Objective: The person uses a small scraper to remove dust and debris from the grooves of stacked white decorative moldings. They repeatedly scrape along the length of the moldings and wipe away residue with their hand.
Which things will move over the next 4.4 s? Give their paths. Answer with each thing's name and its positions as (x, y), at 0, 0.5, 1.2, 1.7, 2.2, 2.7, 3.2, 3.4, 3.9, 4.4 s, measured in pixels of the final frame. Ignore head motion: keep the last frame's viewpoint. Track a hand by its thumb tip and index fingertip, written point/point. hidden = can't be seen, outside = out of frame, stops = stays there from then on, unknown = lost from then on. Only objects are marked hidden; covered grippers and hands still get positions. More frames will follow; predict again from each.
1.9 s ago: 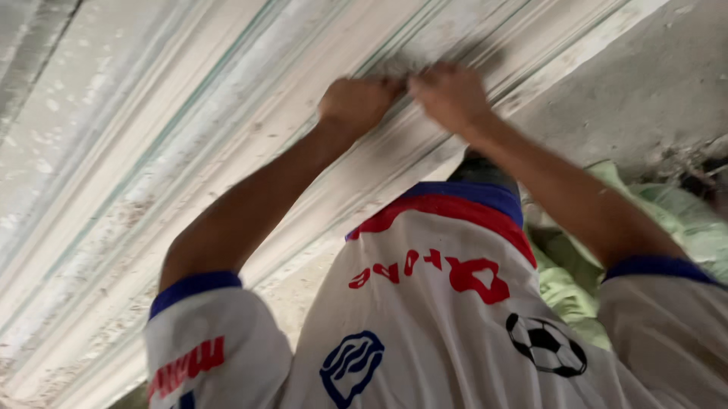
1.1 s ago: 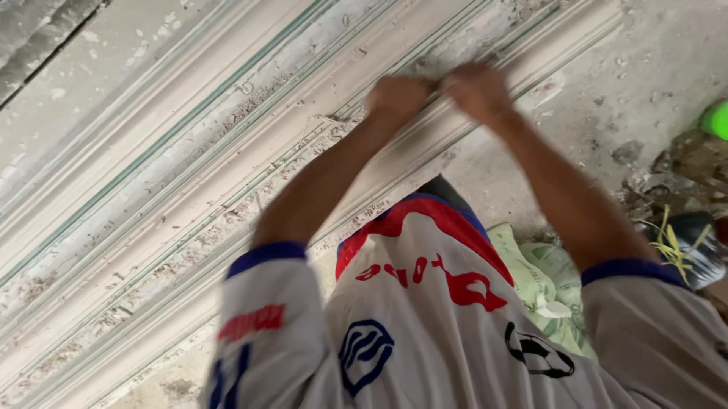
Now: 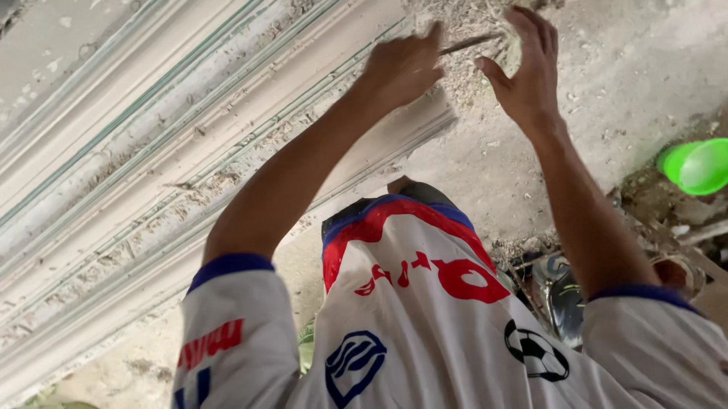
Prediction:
small metal scraper with purple handle: (453, 48) (331, 216) (293, 238) (353, 198) (438, 167) (312, 241) (281, 245) (243, 266) (156, 330) (112, 358)
long white molding with green edges: (205, 256) (215, 237) (283, 68) stops
left hand: (431, 71)/(432, 42) (328, 240)/(325, 217) (298, 259)/(306, 248) (357, 225)/(365, 210) (432, 196)/(438, 180) (350, 235)/(320, 240) (310, 240)/(289, 251) (265, 265)/(249, 263) (180, 323)/(170, 319) (122, 357)/(124, 348)
right hand: (473, 59)/(497, 31) (451, 118)/(452, 116) (443, 146)/(425, 132) (461, 145)/(433, 138) (497, 104)/(473, 105) (423, 113)/(420, 73) (335, 206)/(310, 178) (333, 207)/(311, 176) (216, 284)/(189, 268) (169, 305)/(140, 300)

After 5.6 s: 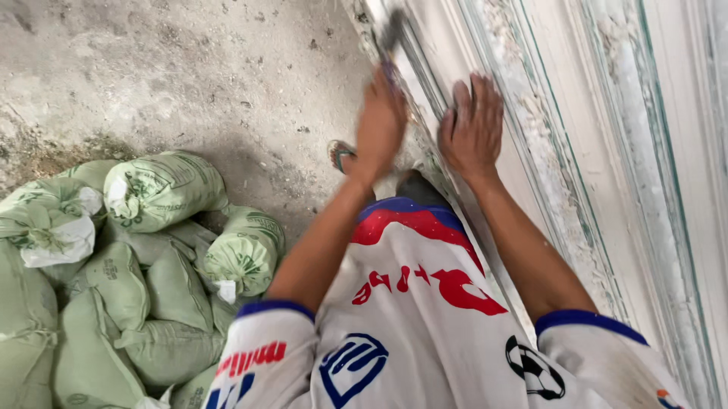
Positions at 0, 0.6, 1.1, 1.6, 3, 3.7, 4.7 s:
small metal scraper with purple handle: (389, 51) outside (438, 150) (433, 129) outside outside outside
left hand: (400, 90)/(384, 66) (362, 29)/(354, 11) (443, 191)/(424, 162) (438, 162)/(420, 136) outside outside outside
right hand: (451, 113)/(460, 82) (465, 115)/(467, 86) (483, 123)/(489, 90) (483, 137)/(483, 104) outside outside outside

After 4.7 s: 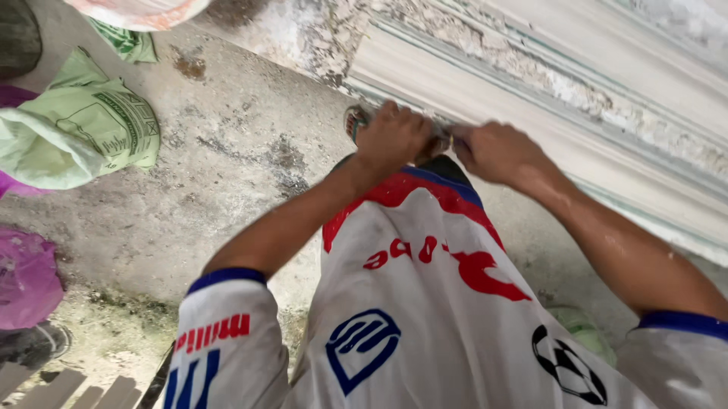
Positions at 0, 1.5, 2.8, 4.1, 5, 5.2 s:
small metal scraper with purple handle: (446, 139) (367, 111) (424, 110) (449, 122) (580, 180) (657, 216)
left hand: (427, 135)/(427, 130) (372, 136)/(360, 109) (402, 116)/(421, 108) (429, 127)/(440, 122) (562, 174)/(569, 175) (641, 204)/(652, 206)
right hand: (453, 156)/(446, 146) (375, 157)/(376, 112) (476, 159)/(515, 168) (471, 175)/(514, 167) (553, 198)/(552, 195) (591, 211)/(591, 206)

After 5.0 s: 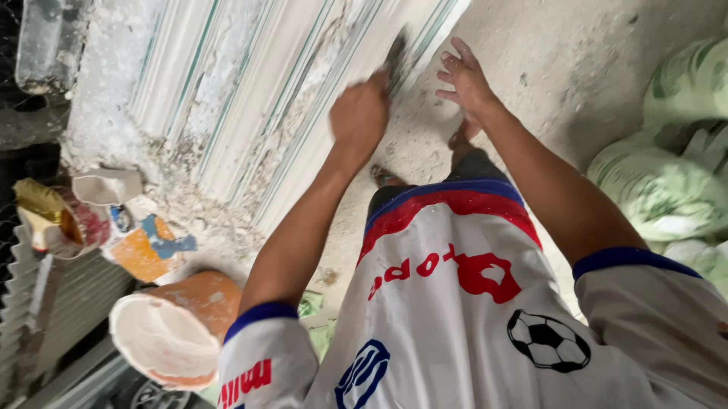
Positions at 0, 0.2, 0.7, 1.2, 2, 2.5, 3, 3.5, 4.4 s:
small metal scraper with purple handle: (392, 64) outside outside outside outside outside outside hidden hidden
left hand: (377, 91)/(388, 72) outside (439, 2)/outside outside outside outside outside unknown
right hand: (443, 55)/(455, 38) outside outside outside outside outside outside unknown

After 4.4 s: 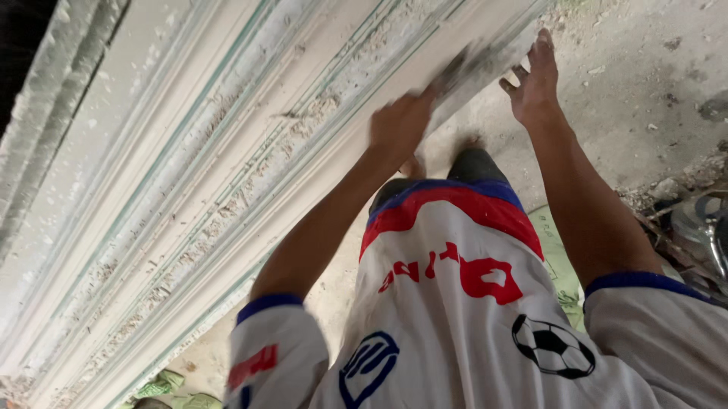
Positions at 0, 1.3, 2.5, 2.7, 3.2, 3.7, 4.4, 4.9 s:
small metal scraper with purple handle: (448, 74) outside (420, 1) outside (384, 79) (329, 137) (372, 101) (326, 134)
long white molding with green edges: (290, 210) (290, 210) (326, 166) (321, 174) (245, 226) stops
left hand: (416, 117)/(433, 80) (534, 15)/outside (415, 34)/(404, 14) (416, 31)/(406, 10) (375, 109)/(369, 90) (320, 157)/(316, 145) (353, 129)/(351, 115) (320, 158)/(318, 143)
right hand: (547, 36)/(542, 29) outside outside outside outside (340, 130)/(344, 127) (382, 86)/(379, 91) (455, 26)/outside

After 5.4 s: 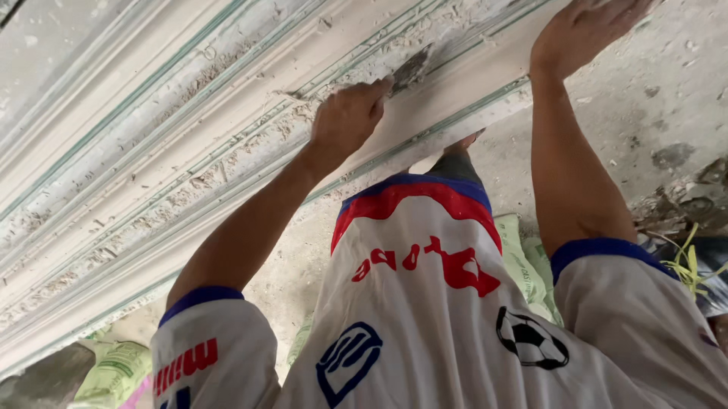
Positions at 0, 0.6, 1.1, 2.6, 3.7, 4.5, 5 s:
small metal scraper with purple handle: (404, 75) (389, 82) (486, 19) outside (353, 140) (244, 201) (199, 235)
left hand: (370, 107)/(382, 87) (364, 103)/(377, 86) (443, 59)/(463, 30) outside (350, 155)/(347, 138) (239, 216)/(230, 206) (201, 235)/(196, 228)
right hand: outside outside outside (598, 18)/outside (379, 140)/(361, 131) (255, 207)/(243, 196) (188, 258)/(189, 243)

